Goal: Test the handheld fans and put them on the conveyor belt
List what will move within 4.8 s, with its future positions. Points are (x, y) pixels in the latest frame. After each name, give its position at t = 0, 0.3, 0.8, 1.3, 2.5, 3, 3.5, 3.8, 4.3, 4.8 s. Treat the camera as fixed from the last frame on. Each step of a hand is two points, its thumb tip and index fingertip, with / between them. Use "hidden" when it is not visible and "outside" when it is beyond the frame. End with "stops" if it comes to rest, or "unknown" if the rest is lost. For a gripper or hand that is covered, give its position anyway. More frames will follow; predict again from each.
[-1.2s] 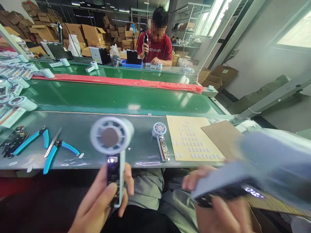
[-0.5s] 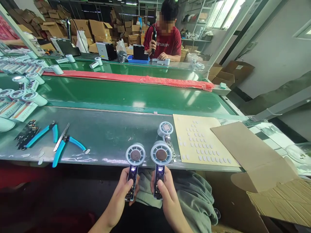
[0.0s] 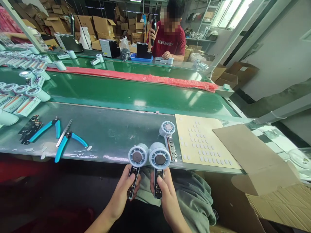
light blue handheld fan: (136, 168) (132, 167) (131, 167) (135, 151) (163, 77) (165, 76) (168, 77) stops
light blue handheld fan: (159, 170) (160, 168) (158, 168) (152, 144) (173, 79) (171, 76) (174, 78) stops
light blue handheld fan: (169, 138) (169, 138) (169, 138) (169, 138) (169, 138) (169, 138) (169, 138) (169, 138) (171, 141) (173, 156)
left hand: (135, 173)/(138, 173) (132, 171)/(135, 172) (131, 172)/(135, 173) (135, 156)/(137, 161) (134, 141)/(134, 148) unknown
right hand: (160, 175)/(156, 167) (160, 173)/(157, 169) (158, 174)/(156, 165) (149, 161)/(157, 147) (169, 88)/(172, 84) (165, 80)/(170, 78) (179, 106)/(177, 108) (183, 141)/(179, 139) (173, 153)/(174, 144) (176, 175)/(173, 157)

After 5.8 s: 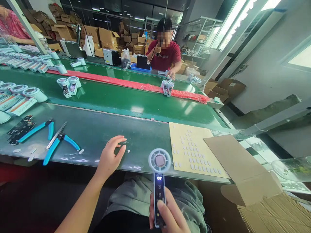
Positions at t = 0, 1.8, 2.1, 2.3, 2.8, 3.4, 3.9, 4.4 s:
light blue handheld fan: (159, 180) hidden hidden hidden (181, 152) (172, 152) (170, 152) (167, 151)
left hand: (125, 146)/(126, 142) (126, 147)/(127, 145) (124, 149)/(127, 147) (124, 149)/(127, 147) (124, 150)/(126, 149) (125, 148)/(127, 146) stops

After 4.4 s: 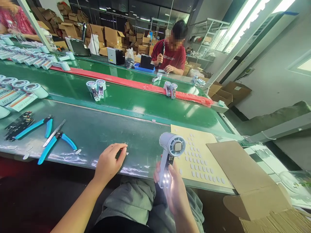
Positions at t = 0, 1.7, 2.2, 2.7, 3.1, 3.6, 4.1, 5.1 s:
light blue handheld fan: (169, 157) (153, 103) (162, 89) stops
light blue handheld fan: (93, 90) (93, 90) (93, 90) (93, 90) (103, 83) (116, 119) (135, 186) (141, 201)
light blue handheld fan: (101, 88) (101, 88) (101, 88) (101, 88) (109, 74) (145, 127) (159, 185) (165, 192)
right hand: (170, 163)/(164, 165) (159, 102)/(161, 104) (161, 88)/(161, 89) (138, 91)/(138, 93) (112, 95)/(112, 98) (150, 139)/(145, 140) (160, 193)/(155, 185) (165, 200)/(160, 198)

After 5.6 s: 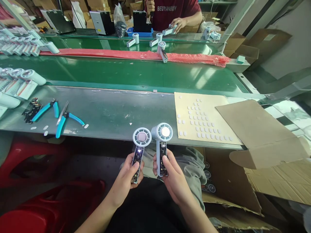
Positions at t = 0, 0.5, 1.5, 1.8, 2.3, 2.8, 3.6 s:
light blue handheld fan: (139, 151) (140, 151) (140, 151) (142, 142) (143, 118) stops
light blue handheld fan: (163, 146) (163, 147) (162, 148) (171, 132) (172, 123) (174, 126) (178, 127)
left hand: (139, 161)/(143, 162) (138, 159)/(143, 162) (139, 160)/(143, 160) (142, 154)/(144, 146) (143, 138)/(134, 115) (168, 126)/(168, 127) (167, 125)/(162, 126)
right hand: (165, 155)/(160, 151) (163, 156)/(161, 148) (163, 156)/(161, 148) (162, 153)/(175, 137) (166, 145)/(176, 138) (161, 149)/(169, 144) (162, 150)/(169, 145)

